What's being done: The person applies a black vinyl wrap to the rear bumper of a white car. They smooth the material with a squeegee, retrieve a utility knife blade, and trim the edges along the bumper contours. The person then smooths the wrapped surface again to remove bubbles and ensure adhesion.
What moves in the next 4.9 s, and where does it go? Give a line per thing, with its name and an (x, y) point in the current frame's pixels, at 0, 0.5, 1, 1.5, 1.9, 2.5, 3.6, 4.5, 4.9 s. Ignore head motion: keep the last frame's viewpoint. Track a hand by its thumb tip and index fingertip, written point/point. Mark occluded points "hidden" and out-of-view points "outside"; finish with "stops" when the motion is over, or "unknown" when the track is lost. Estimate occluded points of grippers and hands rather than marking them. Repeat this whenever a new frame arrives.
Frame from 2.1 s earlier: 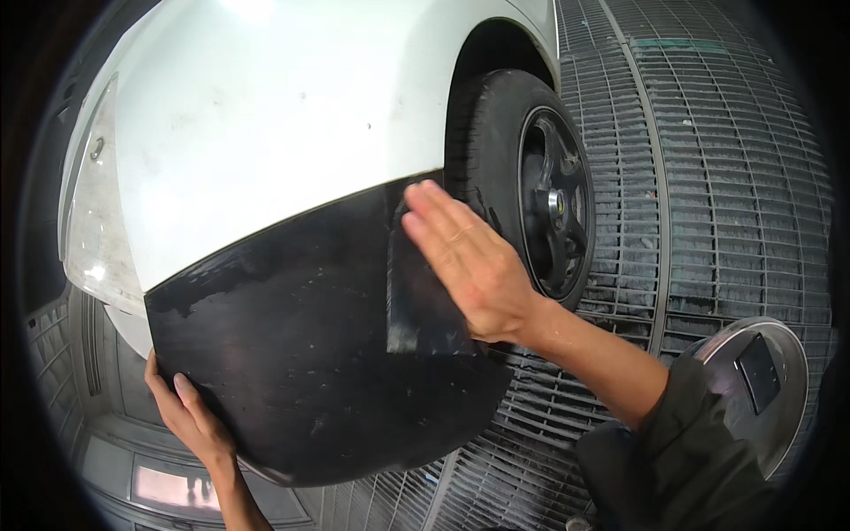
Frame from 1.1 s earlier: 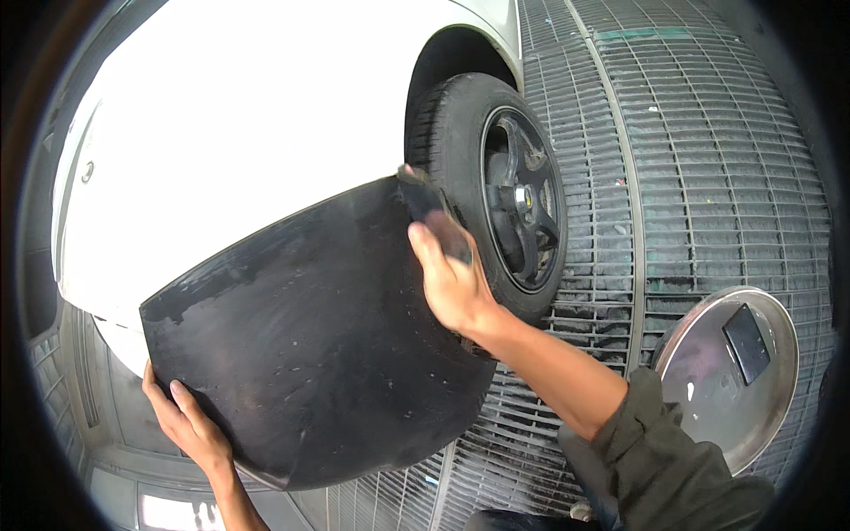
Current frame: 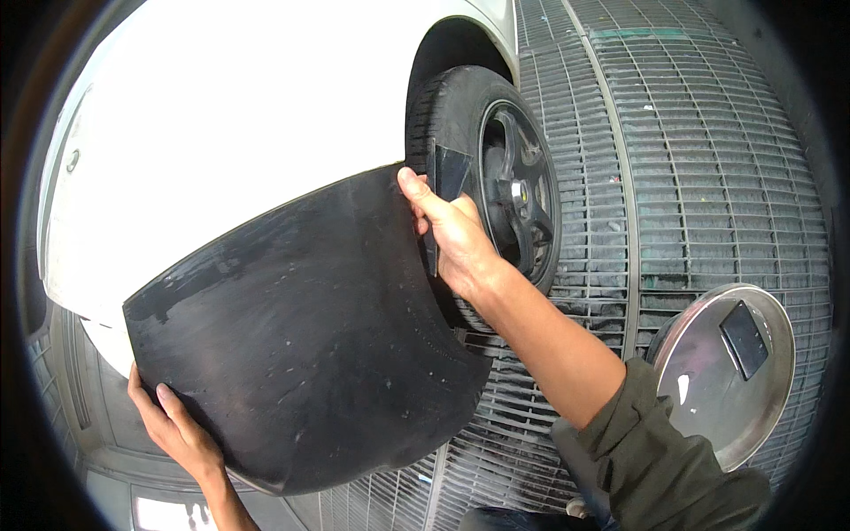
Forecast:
black sandpaper sheet: (445, 196) (465, 274) (441, 238) (436, 218) (439, 186) (468, 201) (404, 207) (375, 226) (318, 246)
left hand: (153, 388)/(135, 362) (153, 385)/(135, 360) (157, 383)/(138, 357) (162, 384)/(141, 359) (165, 380)/(144, 355) (169, 381)/(150, 355) (167, 384)/(146, 357) (175, 382)/(153, 356) (178, 379)/(152, 352)
right hand: (395, 177)/(404, 204) (422, 273)/(434, 269) (414, 203)/(414, 230) (415, 183)/(419, 215) (417, 167)/(430, 201) (469, 176)/(473, 167) (407, 215)/(376, 200) (376, 259)/(322, 237) (319, 300)/(259, 257)

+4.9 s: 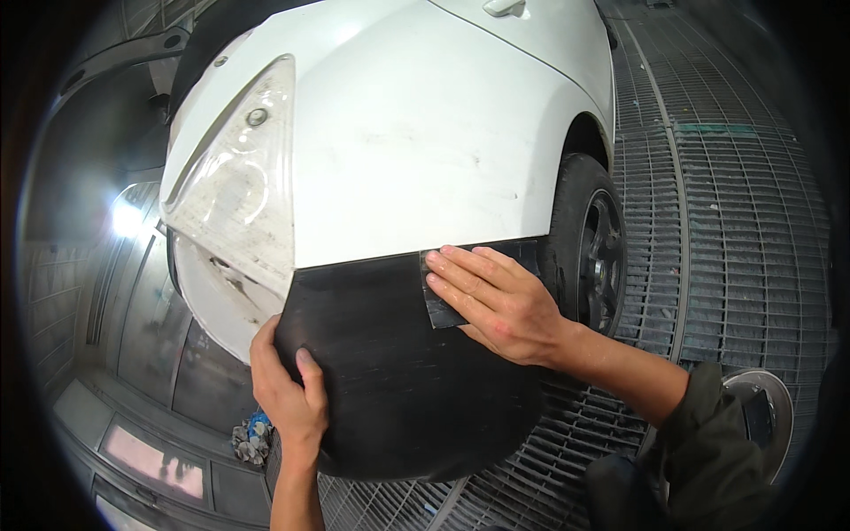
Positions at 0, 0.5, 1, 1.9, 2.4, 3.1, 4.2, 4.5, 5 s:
black sandpaper sheet: (475, 281) (427, 296) (348, 305) (286, 364) (258, 392) (259, 359) hidden hidden hidden
left hand: (299, 352)/(275, 322) (312, 352)/(283, 321) (312, 343)/(286, 317) (337, 344)/(298, 323) outside/(354, 501) outside unknown
right hand: (462, 321)/(433, 277) (410, 334)/(379, 291) (328, 351)/(293, 315) (367, 310)/(341, 281) (264, 430)/(222, 399) (286, 464)/(290, 428) unknown

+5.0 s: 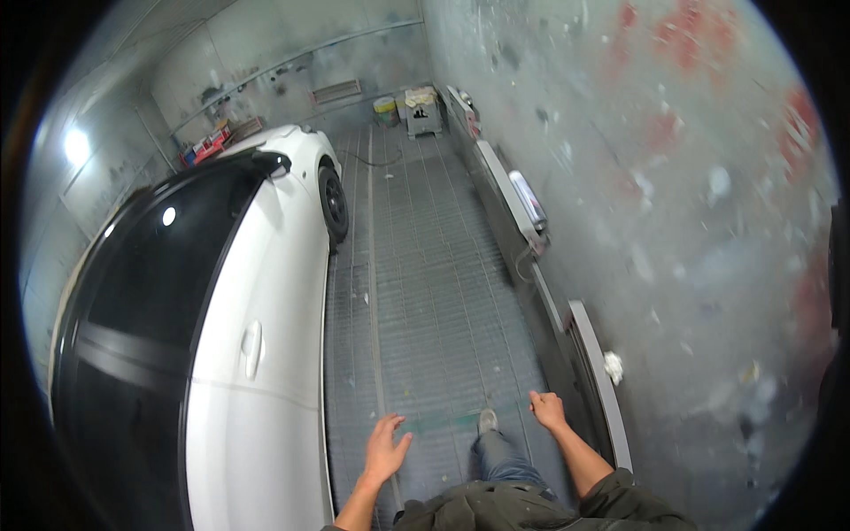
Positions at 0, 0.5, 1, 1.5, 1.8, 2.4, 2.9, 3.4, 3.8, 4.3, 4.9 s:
left hand: (409, 436)/(402, 419) (373, 275)/(368, 267) (373, 169)/(372, 167) (346, 135)/(347, 138) (344, 119)/(346, 122) (308, 107)/(309, 110) (276, 123)/(276, 126) (246, 136)/(246, 139) (239, 141)/(239, 145) (234, 139)/(234, 142) (250, 126)/(250, 129)
right hand: (530, 392)/(530, 409) (463, 248)/(469, 243) (460, 206)/(464, 207) (397, 122)/(401, 129) (387, 113)/(390, 119) (361, 104)/(363, 106) (287, 111)/(288, 113) (254, 124)/(250, 125) (236, 141)/(231, 141) stops

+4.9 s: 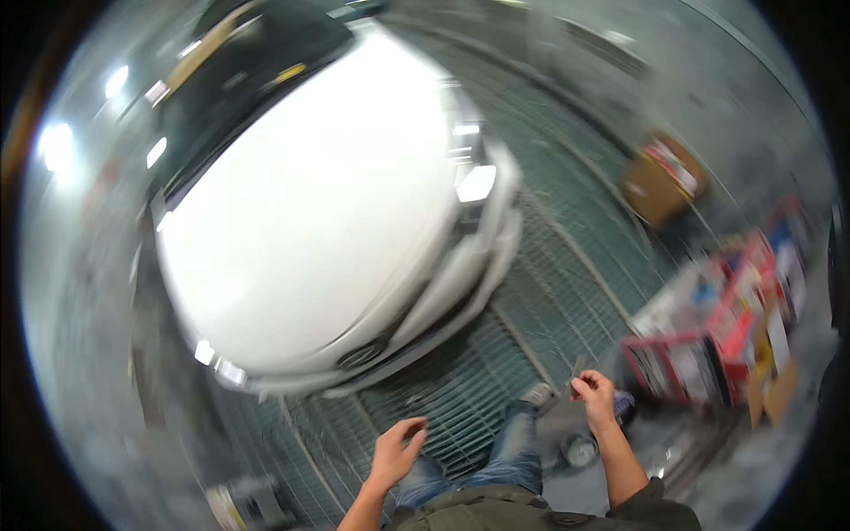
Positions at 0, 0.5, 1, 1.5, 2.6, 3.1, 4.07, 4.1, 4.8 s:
metal utility knife blade: (576, 374) (248, 454) (165, 422) (127, 332) (132, 234) (135, 200) (153, 147) (154, 145) (172, 120)
left hand: (423, 432)/(422, 420) (252, 501)/(254, 496) (187, 451)/(190, 449) (134, 370)/(137, 368) (129, 236)/(132, 234) (134, 198)/(135, 198) (154, 144)/(155, 144) (155, 142)/(156, 142) (172, 118)/(173, 118)
right hand: (574, 378)/(575, 379) (249, 458)/(251, 455) (163, 420)/(168, 423) (126, 332)/(128, 332) (131, 235)/(134, 235) (135, 202)/(137, 202) (153, 147)/(154, 148) (154, 145)/(155, 147) (170, 120)/(171, 122)

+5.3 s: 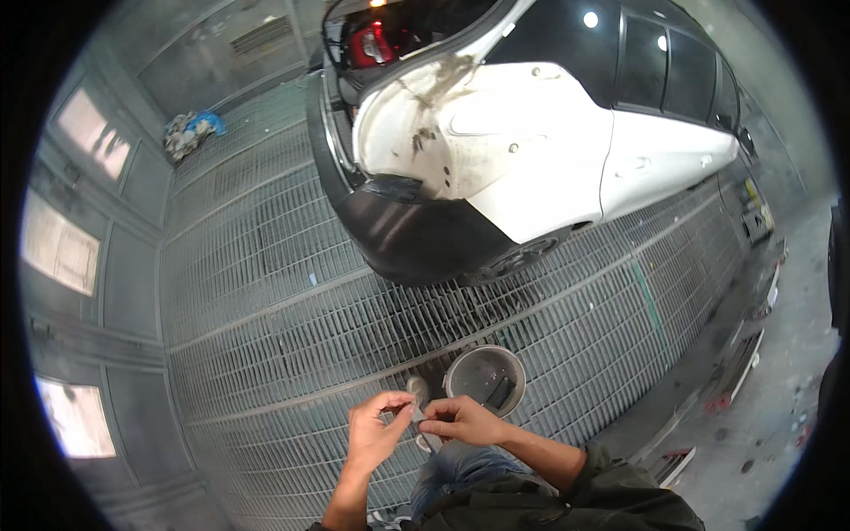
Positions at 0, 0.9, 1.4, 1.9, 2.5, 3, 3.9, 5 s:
metal utility knife blade: (422, 425) (465, 271) (512, 267) (500, 254) (485, 230) (494, 216) (477, 206) (503, 260)
left hand: (410, 408)/(408, 397) (443, 239)/(451, 212) (453, 225)/(462, 207) (446, 224)/(455, 205) (452, 219)/(464, 208) (448, 215)/(458, 211) (445, 220)/(450, 218) (435, 216)/(442, 202)
right hand: (421, 426)/(421, 431) (467, 273)/(462, 275) (515, 268)/(509, 266) (502, 254)/(495, 252) (482, 237)/(481, 232) (490, 225)/(490, 222) (487, 216)/(483, 210) (503, 261)/(504, 259)

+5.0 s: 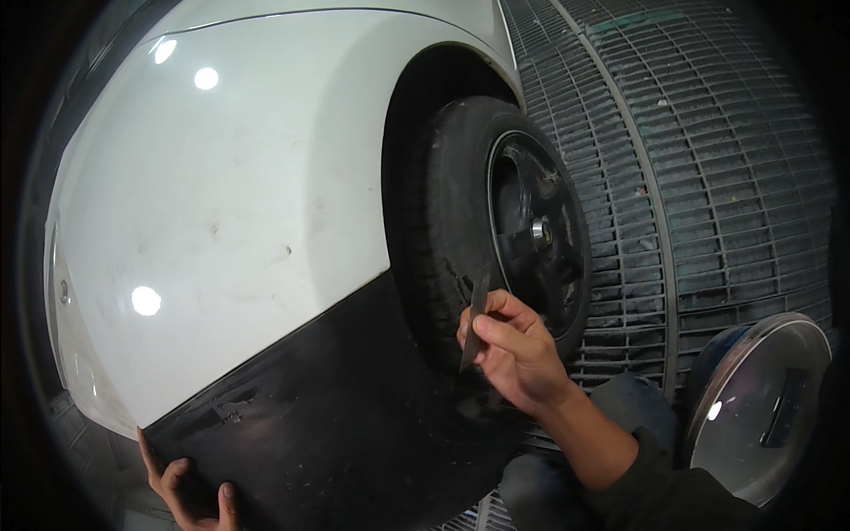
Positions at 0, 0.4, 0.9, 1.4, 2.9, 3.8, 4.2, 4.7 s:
metal utility knife blade: (474, 321) (492, 329) (489, 371) (421, 358) (409, 353) (403, 341) (403, 335) (399, 331)
left hand: (218, 483)/(180, 463) (369, 503)/(341, 470) (484, 477)/(468, 427) (425, 399)/(368, 393) (393, 388)/(351, 401) (387, 373)/(348, 387) (384, 372)/(344, 383) (380, 366)/(341, 380)
right hand: (476, 321)/(472, 316) (495, 324)/(494, 315) (497, 364)/(497, 352) (443, 339)/(431, 346) (421, 340)/(419, 340) (416, 326)/(415, 329) (413, 319)/(415, 324) (412, 313)/(411, 320)

